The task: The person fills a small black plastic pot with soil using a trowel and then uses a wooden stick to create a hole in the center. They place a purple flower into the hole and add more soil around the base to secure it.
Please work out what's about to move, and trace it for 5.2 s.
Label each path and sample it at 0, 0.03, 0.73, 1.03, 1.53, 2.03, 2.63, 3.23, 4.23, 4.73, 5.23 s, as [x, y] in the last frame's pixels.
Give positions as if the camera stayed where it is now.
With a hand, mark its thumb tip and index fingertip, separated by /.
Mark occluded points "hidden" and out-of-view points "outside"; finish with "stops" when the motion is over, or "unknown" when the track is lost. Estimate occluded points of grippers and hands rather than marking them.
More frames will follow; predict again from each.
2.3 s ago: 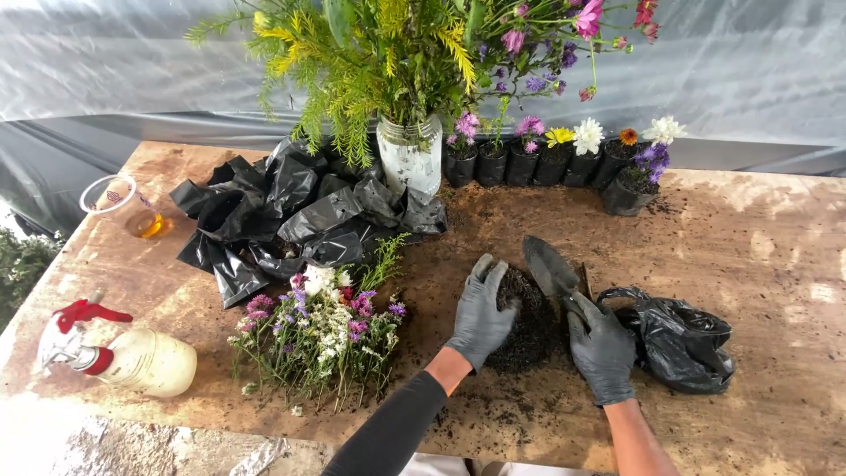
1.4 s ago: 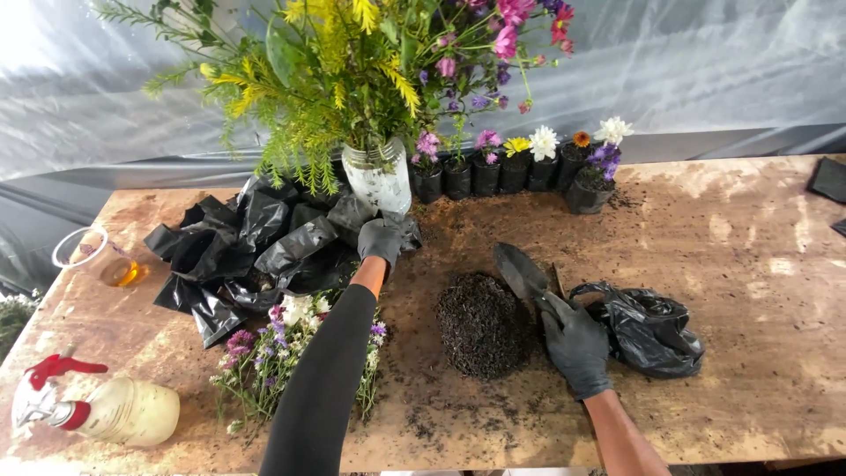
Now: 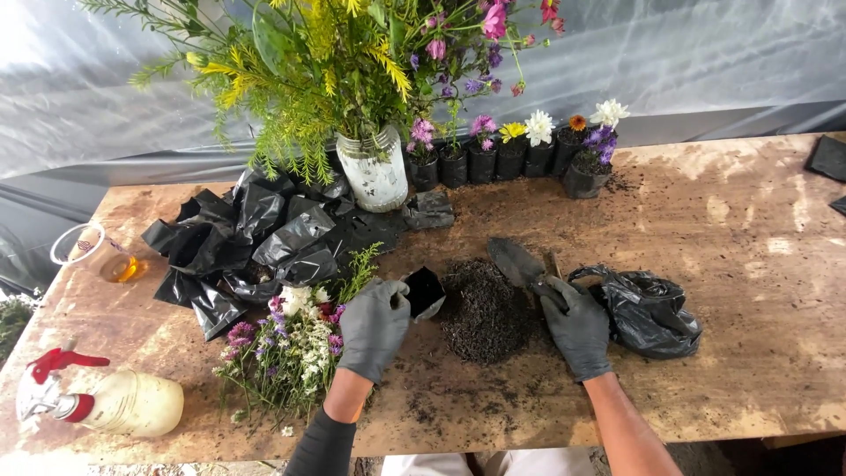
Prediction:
metal garden trowel: [525, 272] [524, 272] [526, 271] [523, 270] [541, 269] [591, 341] [531, 322] [527, 283] [536, 377] [533, 321] [491, 277]
small black plastic pot: [423, 294] [421, 292] [436, 277] [426, 279] [424, 284] [417, 276] [447, 293] [440, 294] [438, 295] [439, 304] [436, 304]
left hand: [404, 299]/[410, 293] [405, 298]/[412, 290] [438, 305]/[393, 251] [447, 300]/[413, 246] [430, 303]/[394, 263] [429, 298]/[389, 264] [450, 324]/[427, 266] [449, 312]/[430, 267] [451, 319]/[438, 280] [452, 331]/[433, 288] [455, 331]/[434, 289]
right hand: [543, 296]/[550, 277] [543, 297]/[550, 278] [539, 298]/[550, 282] [541, 295]/[549, 281] [569, 277]/[589, 264] [663, 352]/[666, 339] [552, 323]/[560, 319] [566, 272]/[574, 270] [568, 349]/[570, 350] [558, 319]/[565, 311] [515, 269]/[529, 272]

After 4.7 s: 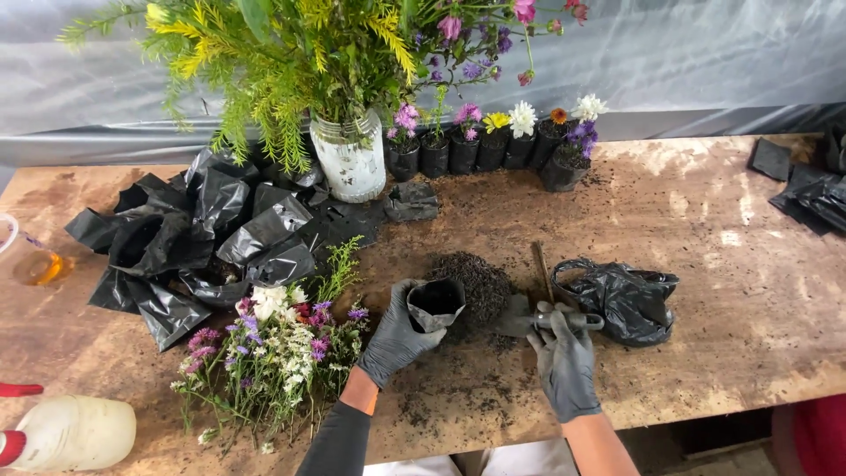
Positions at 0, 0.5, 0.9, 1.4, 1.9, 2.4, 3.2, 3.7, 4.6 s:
metal garden trowel: [529, 319] [499, 278] [443, 292] [442, 284] [438, 290] [552, 282] [529, 308] [470, 290] [552, 278]
left hand: [445, 332]/[425, 287] [450, 331]/[425, 287] [450, 330]/[422, 274] [449, 331]/[421, 273] [447, 334]/[418, 269] stops
right hand: [556, 317]/[560, 307] [523, 270]/[539, 273] [444, 291]/[452, 293] [443, 275]/[451, 271] [450, 287]/[449, 288] [583, 300]/[595, 295] [564, 323]/[575, 311] [494, 279]/[500, 270] [561, 296]/[580, 296]

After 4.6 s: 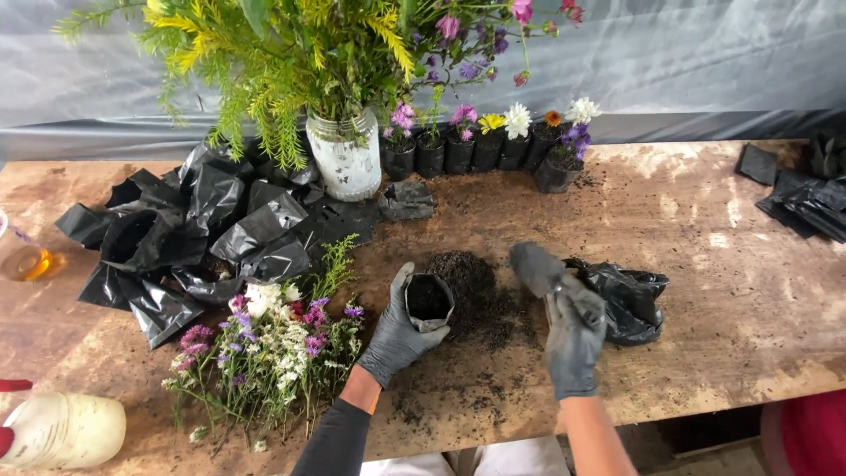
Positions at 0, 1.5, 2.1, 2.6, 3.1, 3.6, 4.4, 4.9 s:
metal garden trowel: [547, 276] [457, 301] [544, 331] [520, 317] [461, 309] [518, 343] [523, 309] [523, 304]
small black plastic pot: [428, 301] [426, 305] [429, 302] [431, 303] [427, 307] [398, 284] [450, 316] [444, 316]
left hand: [451, 328]/[411, 263] [447, 331]/[408, 263] [447, 329]/[408, 261] [450, 331]/[409, 263] [450, 332]/[426, 279] [421, 301]/[370, 252] [461, 337]/[424, 269] [456, 337]/[422, 269]
right hand: [556, 294]/[575, 294] [468, 309]/[462, 309] [583, 345]/[587, 340] [556, 328]/[569, 321] [479, 328]/[481, 318] [556, 338]/[547, 337] [550, 320]/[560, 311] [563, 297]/[568, 289]

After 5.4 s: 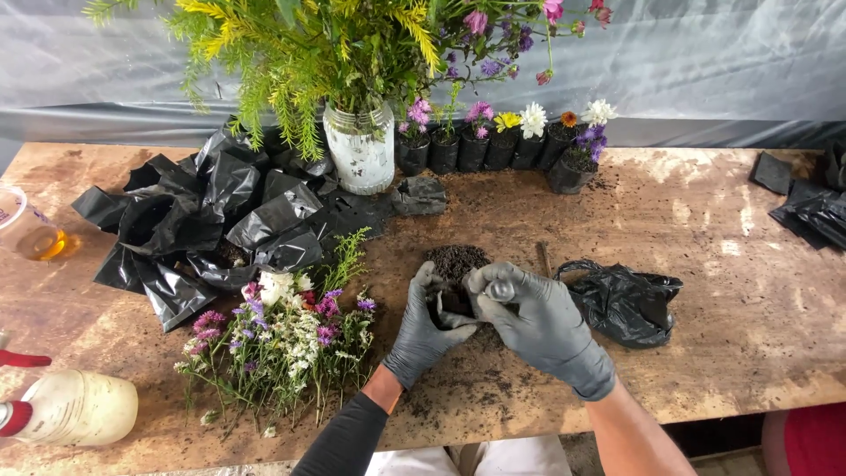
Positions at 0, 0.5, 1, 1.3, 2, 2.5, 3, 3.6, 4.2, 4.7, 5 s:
metal garden trowel: [476, 296] [520, 284] [504, 310] [511, 303] [514, 302] [513, 308] [524, 295] [535, 301] [553, 276] [509, 270] [503, 279]
left hand: [473, 325]/[433, 263] [473, 333]/[450, 283] [473, 330]/[446, 281] [470, 344]/[436, 264] [477, 327]/[445, 268] [476, 333]/[435, 265] [470, 332]/[435, 262] [478, 337]/[431, 262] [471, 341]/[432, 265] [422, 266]/[416, 243] [445, 269]/[450, 256]
right hand: [481, 293]/[479, 282] [539, 284]/[540, 280] [518, 323]/[519, 310] [530, 319]/[536, 315] [534, 322]/[543, 314] [534, 324]/[537, 311] [531, 325]/[534, 323] [573, 323]/[591, 318] [574, 305]/[589, 295] [527, 287]/[541, 287] [527, 288]/[536, 286]

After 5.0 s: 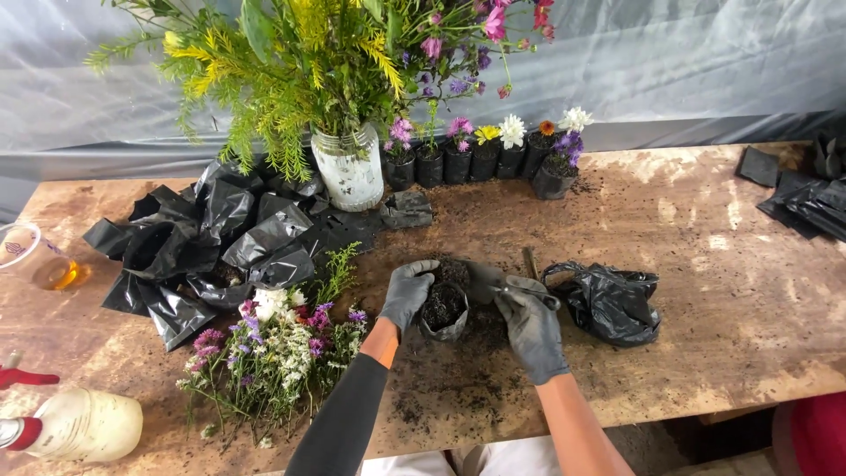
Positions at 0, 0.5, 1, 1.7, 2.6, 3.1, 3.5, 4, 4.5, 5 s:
metal garden trowel: [488, 283] [522, 287] [496, 295] [498, 303] [545, 307] [503, 317] [516, 313] [497, 319] [527, 309] [500, 312]
left hand: [435, 277]/[440, 265] [404, 282]/[435, 272] [421, 292]/[440, 276] [422, 299]/[438, 279] [434, 293]/[440, 279] [424, 289]/[440, 278] [415, 288]/[439, 278] [427, 291]/[441, 282] [435, 293]/[428, 266] [413, 288]/[433, 277]
right hand: [511, 290]/[520, 288] [552, 289]/[571, 295] [516, 305]/[519, 293] [531, 314]/[537, 310] [560, 330]/[568, 326] [521, 333]/[531, 326] [556, 331]/[571, 326] [520, 334]/[522, 329] [540, 334]/[551, 326] [526, 327]/[540, 320]

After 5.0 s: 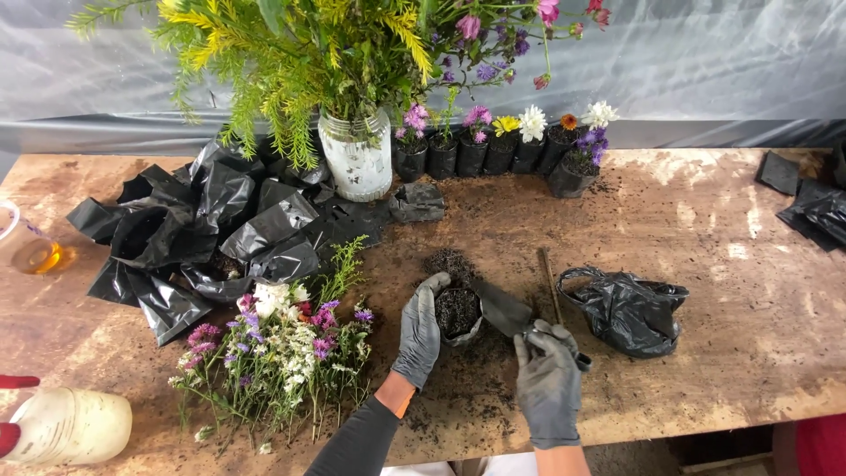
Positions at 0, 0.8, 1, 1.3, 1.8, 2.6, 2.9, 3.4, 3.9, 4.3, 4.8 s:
metal garden trowel: [513, 316] [526, 324] [523, 307] [503, 295] [512, 304] [507, 330] [535, 324] [522, 359] stops
wooden stick: [551, 290] [551, 290] [551, 290] [551, 290] [551, 290] [551, 290] [551, 290] [551, 290] [561, 300] [541, 307] [515, 294]
left hand: [426, 290]/[446, 278] [451, 300]/[458, 283] [451, 300]/[452, 278] [413, 283]/[420, 265] [420, 285]/[443, 267] [438, 291]/[457, 289] [448, 299]/[453, 287] [431, 290]/[455, 280] [430, 292]/[457, 283] [430, 294]/[452, 277] [474, 342]/[430, 277]
right hand: [542, 336]/[558, 329] [552, 364]/[561, 361] [545, 337]/[558, 326] [532, 319]/[544, 305] [557, 325]/[569, 315] [550, 362]/[563, 353] [567, 353]/[578, 347] [600, 372]/[591, 362] [570, 314]/[577, 309] [575, 264]/[579, 261] [488, 286]/[496, 273]

